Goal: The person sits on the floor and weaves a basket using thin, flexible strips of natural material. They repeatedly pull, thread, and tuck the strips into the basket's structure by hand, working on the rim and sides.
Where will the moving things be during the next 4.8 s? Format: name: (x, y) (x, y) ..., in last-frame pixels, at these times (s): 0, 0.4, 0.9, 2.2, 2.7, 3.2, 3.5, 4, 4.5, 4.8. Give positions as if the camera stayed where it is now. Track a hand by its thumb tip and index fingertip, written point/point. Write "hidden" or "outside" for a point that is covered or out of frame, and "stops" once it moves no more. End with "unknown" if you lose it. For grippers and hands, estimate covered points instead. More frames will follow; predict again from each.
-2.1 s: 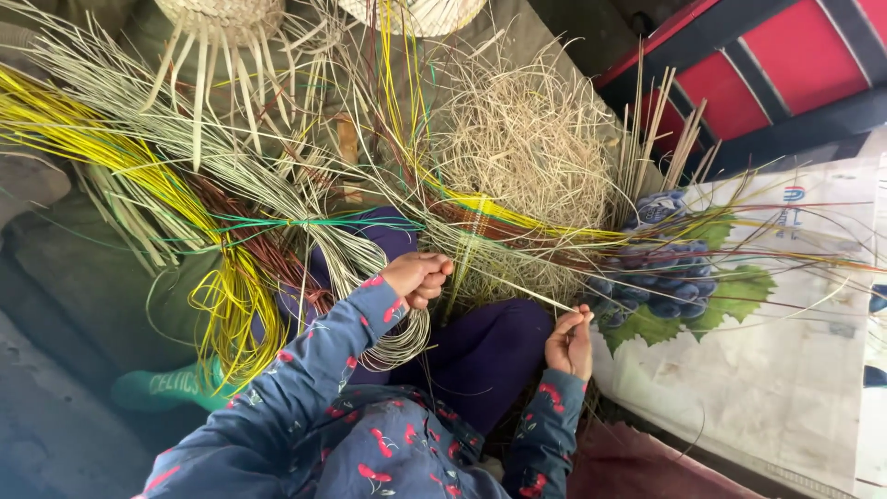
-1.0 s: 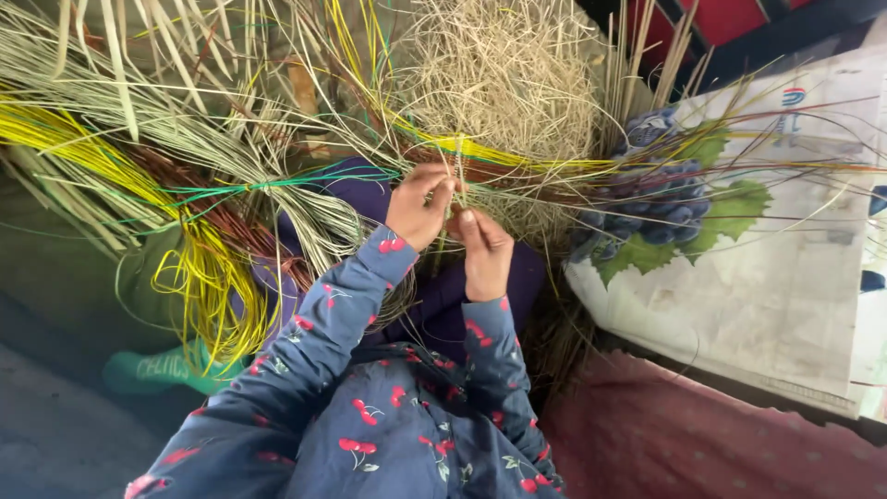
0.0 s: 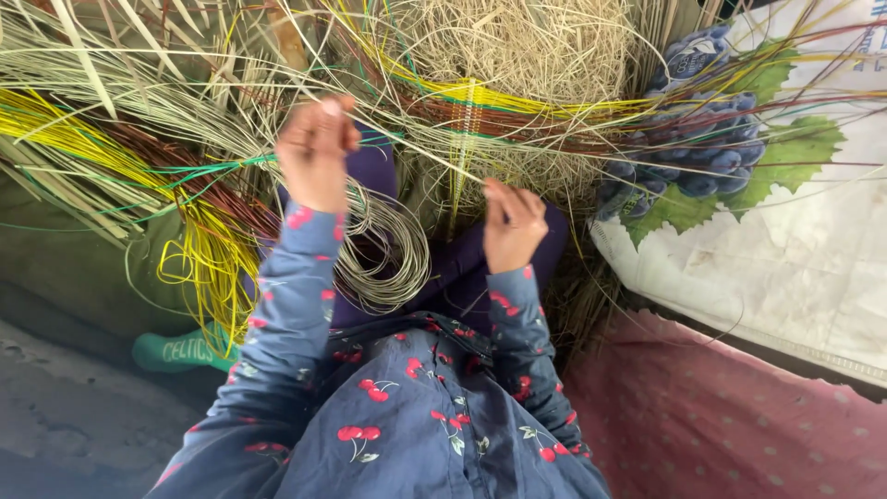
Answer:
thin pale reed strip: (423, 152) (430, 145) (479, 174) (477, 149) (473, 163) (471, 157) (462, 169) (453, 165) stops
left hand: (341, 110)/(354, 124) (264, 98)/(303, 106) (477, 171)/(476, 180) (466, 148)/(458, 148) (467, 159)/(468, 162) (464, 158)/(465, 162) (459, 167)/(446, 165) (429, 158)/(435, 165) stops
right hand: (492, 190)/(491, 183) (521, 191)/(518, 187) (482, 183)/(473, 179) (499, 169)/(487, 152) (480, 164)/(482, 162) (482, 164)/(483, 163) (470, 164)/(471, 164) (464, 167)/(466, 169) (463, 172)/(461, 169) (459, 175)/(459, 171)

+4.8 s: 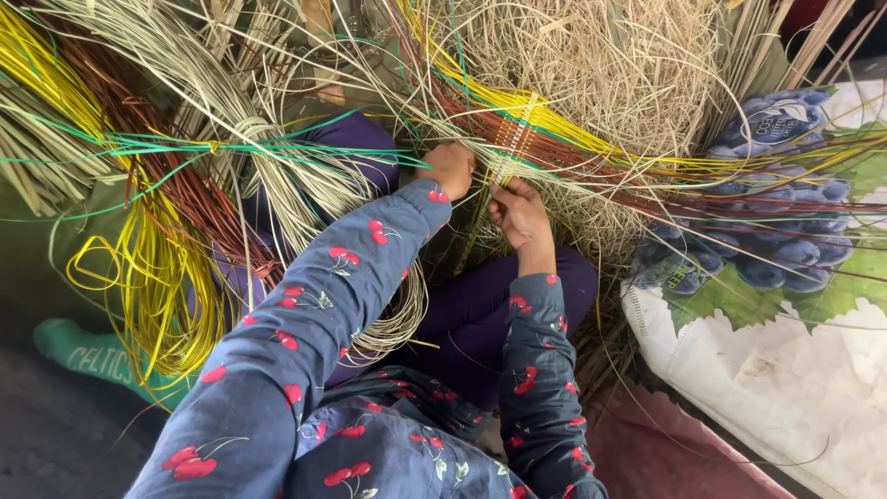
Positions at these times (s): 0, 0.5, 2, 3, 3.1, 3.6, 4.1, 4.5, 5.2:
thin pale reed strip: (484, 179) (485, 177) (490, 180) (488, 178) (488, 177) (489, 174) (495, 180) (599, 226) (575, 227)
left hand: (468, 170)/(471, 174) (467, 165)/(470, 169) (463, 173)/(464, 180) (460, 169)/(461, 171) (466, 168)/(460, 169) (475, 172)/(466, 173) (469, 171)/(466, 174) (473, 173)/(476, 175) (527, 211)/(534, 209)
right hand: (490, 189)/(491, 185) (492, 189)/(490, 184) (504, 188)/(501, 184) (504, 187)/(499, 182) (503, 187)/(498, 183) (507, 183)/(504, 181) (516, 194)/(511, 189) (662, 273)/(662, 274) (625, 283)/(634, 259)

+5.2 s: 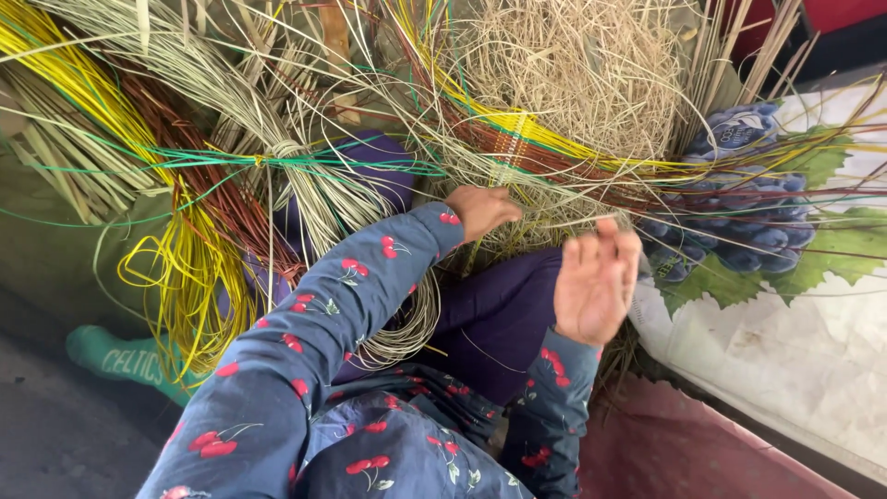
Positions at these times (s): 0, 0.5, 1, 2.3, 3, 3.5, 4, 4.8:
thin pale reed strip: (561, 225) (527, 202) (552, 202) hidden hidden (500, 189) (533, 206) (503, 204)
left hand: (518, 217)/(523, 217) (513, 203)/(522, 182) (470, 196)/(472, 198) (440, 211)/(446, 218) (473, 208)/(477, 203) (478, 188)/(472, 184) (474, 190)/(473, 195) (414, 122)/(417, 117)
right hand: (608, 263)/(615, 242) (548, 210)/(537, 202) (654, 227)/(662, 208) (411, 195)/(420, 190) (374, 224)/(361, 201) (526, 206)/(523, 198) (584, 236)/(585, 235) (599, 255)/(599, 257)

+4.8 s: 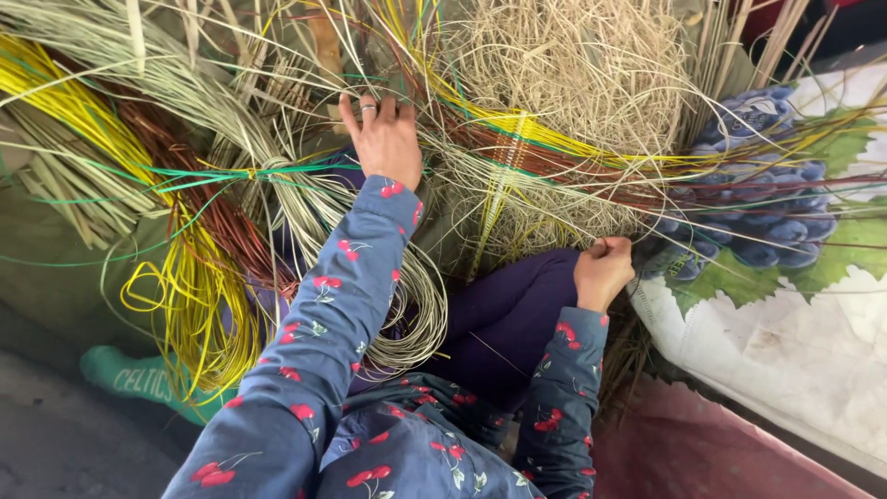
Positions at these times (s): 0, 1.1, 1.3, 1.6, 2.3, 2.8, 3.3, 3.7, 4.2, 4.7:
thin pale reed strip: hidden hidden hidden hidden (426, 316) (495, 256) (528, 271) (515, 244) (564, 253) (505, 242)
left hand: (403, 120)/(405, 115) (463, 125)/(479, 121) (493, 193)/(504, 199) (480, 227)/(491, 226) (478, 235)/(489, 233) (501, 262)/(501, 260) (513, 274)/(519, 268) (507, 242)/(512, 237) (492, 248)/(494, 250) (499, 239)/(492, 245)
right hand: (602, 245)/(601, 247) (439, 314)/(447, 319) (476, 289)/(472, 293) (480, 297)/(474, 291) (458, 318)/(455, 314) (510, 261)/(512, 259) (523, 279)/(529, 255) (517, 252)/(516, 238) (660, 252)/(655, 263) (510, 250)/(505, 237)

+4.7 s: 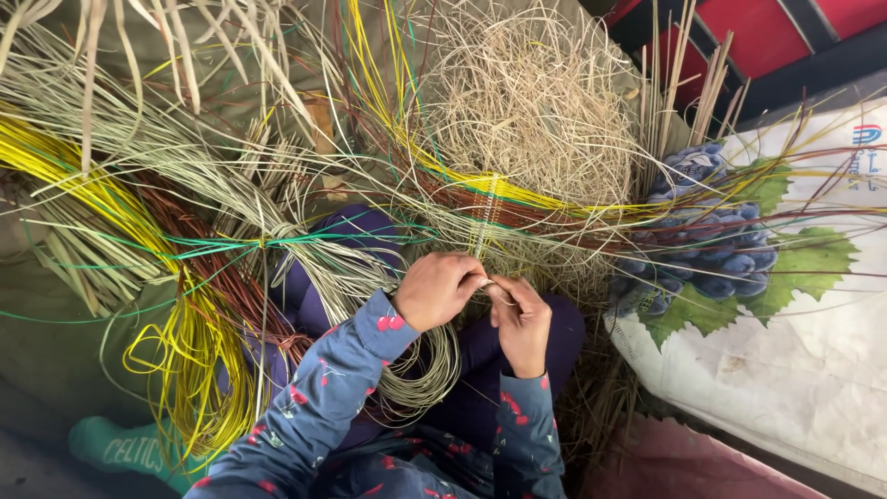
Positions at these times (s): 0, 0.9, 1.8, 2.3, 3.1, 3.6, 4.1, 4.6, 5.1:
thin pale reed strip: (489, 283) (508, 269) (563, 217) (481, 257) (476, 246) (476, 249) (476, 250) (473, 246) (467, 242)
left hand: (483, 280)/(478, 286) (478, 279)/(475, 282) (502, 222)/(503, 227) (475, 252)/(476, 254) (457, 255)/(464, 241) (463, 245)/(468, 245) (463, 248)/(468, 245) (467, 243)/(464, 247) (459, 242)/(458, 247)
right hand: (494, 290)/(489, 278) (542, 264)/(534, 261) (579, 256)/(561, 249) (489, 259)/(486, 251) (493, 249)/(491, 249) (486, 250)/(486, 251) (482, 248)/(483, 246) (477, 248)/(477, 246) (474, 244)/(478, 247)

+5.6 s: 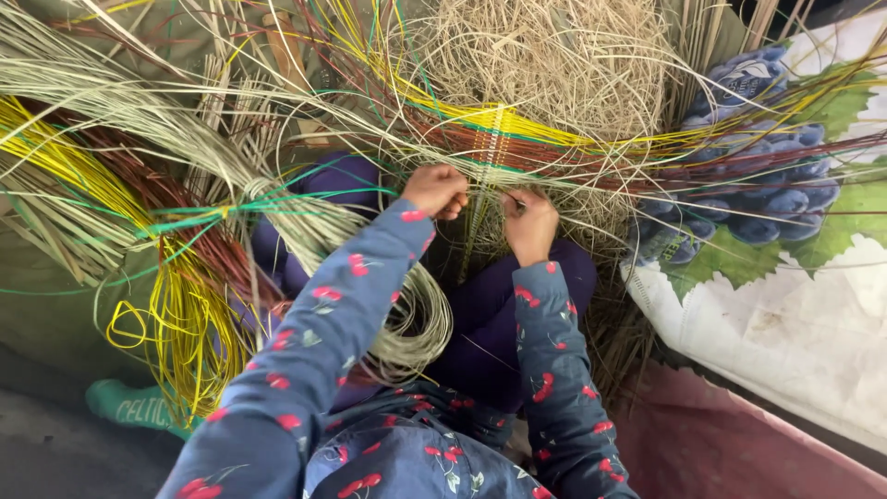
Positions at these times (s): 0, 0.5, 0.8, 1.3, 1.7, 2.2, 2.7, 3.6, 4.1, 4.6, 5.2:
thin pale reed strip: (488, 191) (523, 219) (496, 200) (616, 368) (652, 370) (656, 493) (546, 214) (482, 267) (377, 399) (570, 449) (719, 182)
left hand: (466, 187)/(462, 186) (443, 200)/(451, 201) (407, 170)/(410, 170) (564, 433)/(575, 421) (575, 368)/(585, 355) (640, 425)/(643, 413) (539, 155)/(555, 150) (462, 197)/(471, 189) outside outside (221, 109)/(96, 48)
right hand: (507, 198)/(509, 196) (569, 249)/(570, 241) (568, 241)/(561, 231) (641, 378)/(627, 376) (676, 466)/(635, 432) outside (553, 240)/(538, 211) (479, 264)/(492, 209) (473, 197)/(472, 196) (418, 255)/(418, 245) (667, 222)/(699, 234)

